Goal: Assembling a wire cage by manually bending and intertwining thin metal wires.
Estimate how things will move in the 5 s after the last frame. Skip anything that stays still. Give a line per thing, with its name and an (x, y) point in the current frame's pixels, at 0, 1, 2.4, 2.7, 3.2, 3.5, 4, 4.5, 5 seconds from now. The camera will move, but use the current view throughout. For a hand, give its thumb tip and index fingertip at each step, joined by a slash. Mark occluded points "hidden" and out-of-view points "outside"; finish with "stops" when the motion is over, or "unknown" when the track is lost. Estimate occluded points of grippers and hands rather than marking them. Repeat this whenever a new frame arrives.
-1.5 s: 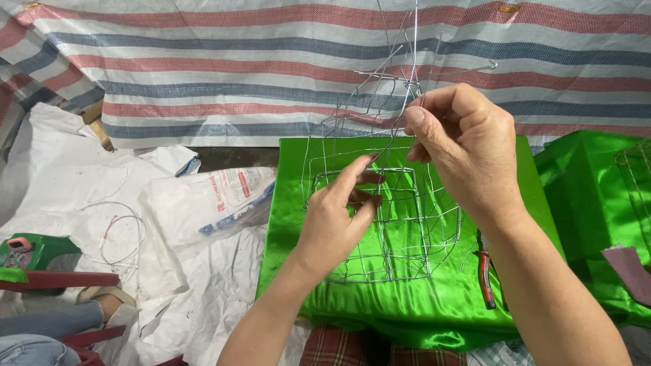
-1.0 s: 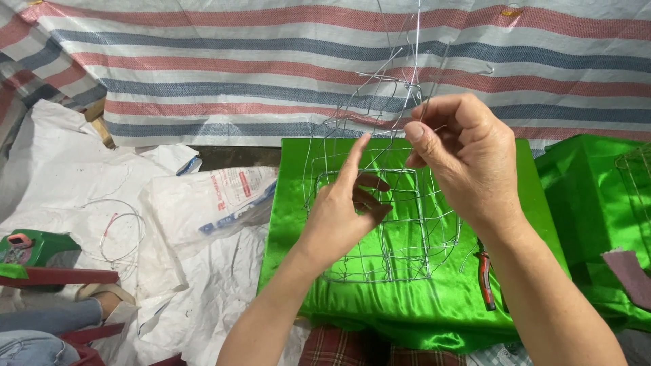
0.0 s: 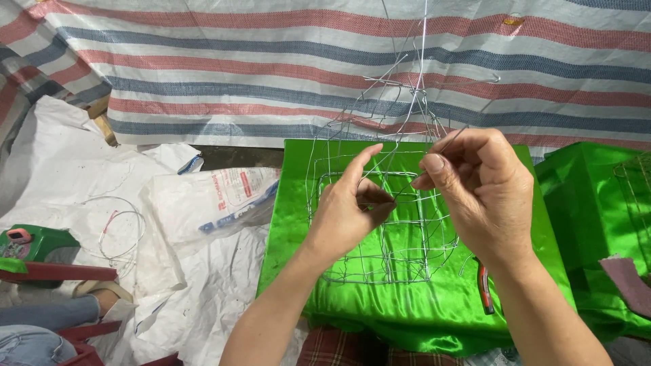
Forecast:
thin binding wire: (417, 161) (439, 231) (418, 277) (413, 271) (414, 259) (413, 255) (405, 240) (403, 226) (409, 225)
left hand: (395, 213)/(378, 144) (391, 205)/(378, 150) (392, 204)/(381, 152) (391, 202)/(381, 153) (388, 202)/(378, 153) stops
right hand: (427, 158)/(441, 156) (507, 239)/(448, 237) (419, 310)/(409, 303) (417, 306)/(405, 290) (435, 270)/(422, 260) (423, 264)/(417, 259) (404, 246)/(399, 244) (410, 232)/(404, 226) (424, 229)/(413, 219)

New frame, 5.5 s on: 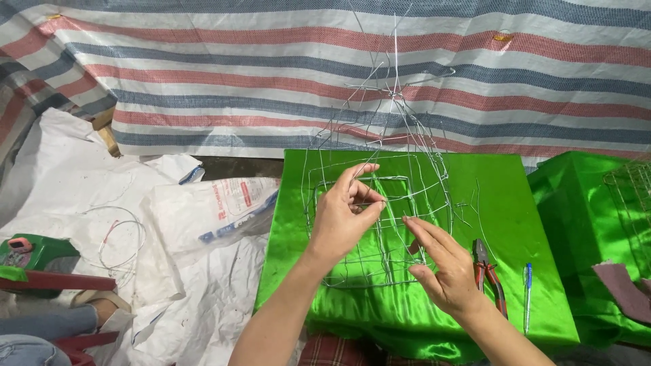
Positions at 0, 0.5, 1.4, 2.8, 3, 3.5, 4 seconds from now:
thin binding wire: (405, 242) (416, 242) (417, 241) (425, 246) (425, 243) (417, 233) (409, 226)
left hand: (382, 205)/(375, 167) (378, 202)/(371, 163) (378, 206)/(374, 162) (383, 208)/(382, 177) (383, 208)/(384, 194) stops
right hand: (413, 269)/(409, 223) (418, 252)/(431, 192) (403, 274)/(413, 202) (432, 261)/(428, 247) (434, 249)/(435, 242) (421, 238)/(426, 197) (411, 234)/(418, 209)

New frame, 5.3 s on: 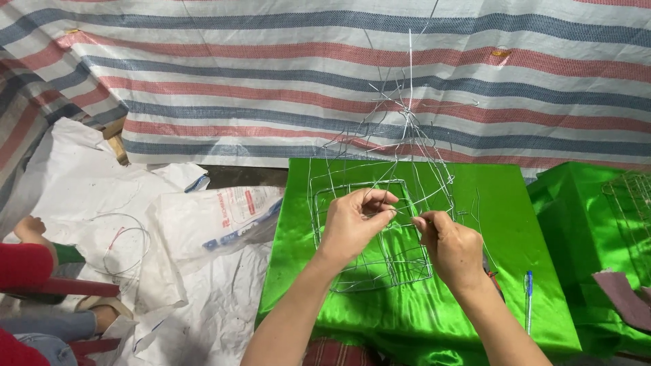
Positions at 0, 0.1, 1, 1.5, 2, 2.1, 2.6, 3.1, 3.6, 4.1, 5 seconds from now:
thin binding wire: (414, 219) (414, 218) (423, 216) (417, 207) (415, 200) (415, 199) (415, 199) (417, 199) (423, 207) (428, 201) (394, 181)
left hand: (389, 220)/(393, 202) (389, 220)/(393, 203) (390, 217)/(392, 204) (390, 216)/(393, 205) (392, 220)/(397, 208) (392, 221)/(397, 209) (396, 221)/(399, 210) (397, 224)/(401, 210) (395, 220)/(399, 207) (392, 220)/(396, 205) (405, 213)/(398, 212)
right hand: (419, 222)/(423, 220) (420, 220)/(422, 221) (432, 212)/(427, 228) (424, 214)/(420, 207) (422, 204)/(416, 197) (424, 205)/(419, 197) (430, 205)/(415, 184) (422, 203)/(414, 175) (430, 211)/(429, 186) (435, 203)/(432, 193) (408, 185)/(407, 186)

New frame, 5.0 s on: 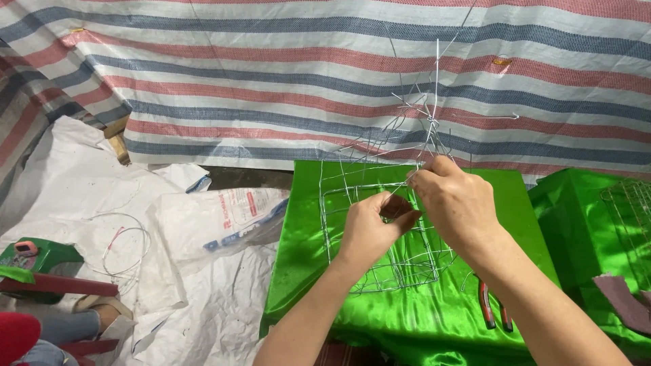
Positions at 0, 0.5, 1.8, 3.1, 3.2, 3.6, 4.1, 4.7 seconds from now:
thin binding wire: (407, 182) (422, 181) (415, 233) (412, 190) (412, 191) hidden hidden hidden
left hand: (419, 213)/(411, 212) (419, 221)/(411, 217) (420, 223)/(426, 216) (392, 231)/(381, 206) (402, 249)/(395, 232) (391, 225)/(383, 209) (394, 204)/(369, 172) (394, 207)/(387, 178)
right hand: (421, 186)/(419, 187) (428, 179)/(425, 179) (421, 252)/(417, 239) (418, 194)/(415, 189) (417, 197)/(414, 192) (422, 223)/(433, 212) (400, 206)/(426, 173) (405, 201)/(420, 180)

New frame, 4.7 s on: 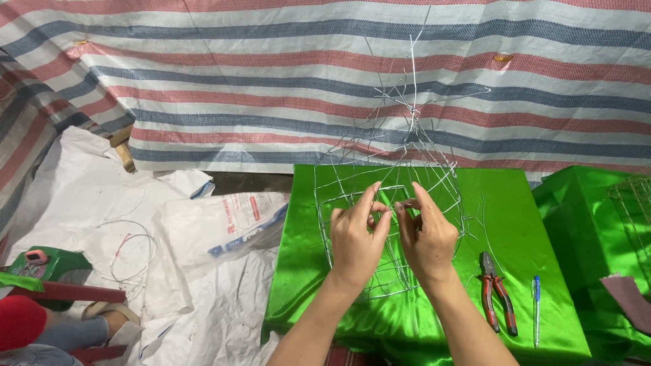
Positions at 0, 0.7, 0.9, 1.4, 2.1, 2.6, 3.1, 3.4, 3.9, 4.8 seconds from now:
silver wire cage: (389, 203) (389, 203) (388, 203) (394, 199) (401, 201) (410, 198) (411, 192) (408, 190) (414, 194) (405, 201)
left hand: (386, 212)/(378, 183) (391, 217)/(371, 187) (397, 222)/(385, 203) (408, 210)/(390, 197) (412, 208)/(398, 210) (405, 211)/(394, 200) (409, 211)/(405, 202) (408, 231)/(393, 216) (409, 212)/(400, 196) (406, 213)/(406, 205)
right hand: (399, 205)/(413, 184) (401, 210)/(417, 186) (401, 217)/(426, 189) (404, 221)/(413, 205) (468, 201)/(465, 180) (462, 222)/(470, 207) (423, 198)/(425, 182) (417, 199)/(416, 176) (426, 211)/(425, 202) (427, 219)/(409, 208)

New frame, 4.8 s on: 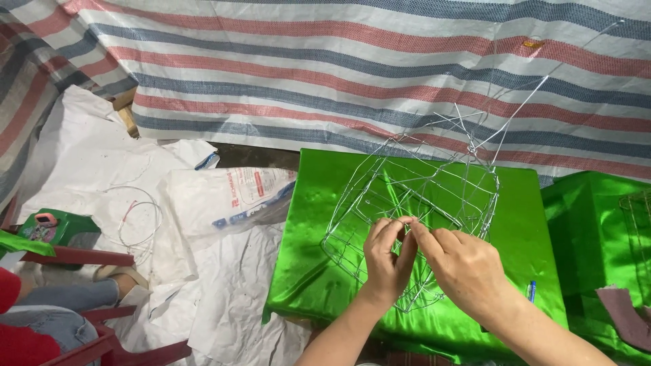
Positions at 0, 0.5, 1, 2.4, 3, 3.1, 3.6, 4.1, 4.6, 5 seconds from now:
thin binding wire: (412, 224) (416, 221) (407, 222) (408, 221) (398, 220) (399, 220) (408, 217) (410, 211) (420, 200) (418, 196)
left hand: (414, 230)/(415, 221) (416, 230)/(413, 220) (411, 235)/(413, 222) (404, 237)/(416, 236) (408, 238)/(411, 247) (408, 238)/(412, 248) (413, 232)/(424, 234) (409, 227)/(415, 249) (404, 228)/(417, 230) (405, 229)/(417, 224)
right hand: (435, 236)/(418, 224) (447, 242)/(424, 212) (431, 227)/(420, 220) (429, 225)/(434, 223) (415, 228)/(427, 227) (417, 228)/(429, 227) (435, 221)/(441, 237) (432, 220)/(439, 228) (437, 211)/(450, 225) (444, 214)/(451, 222)

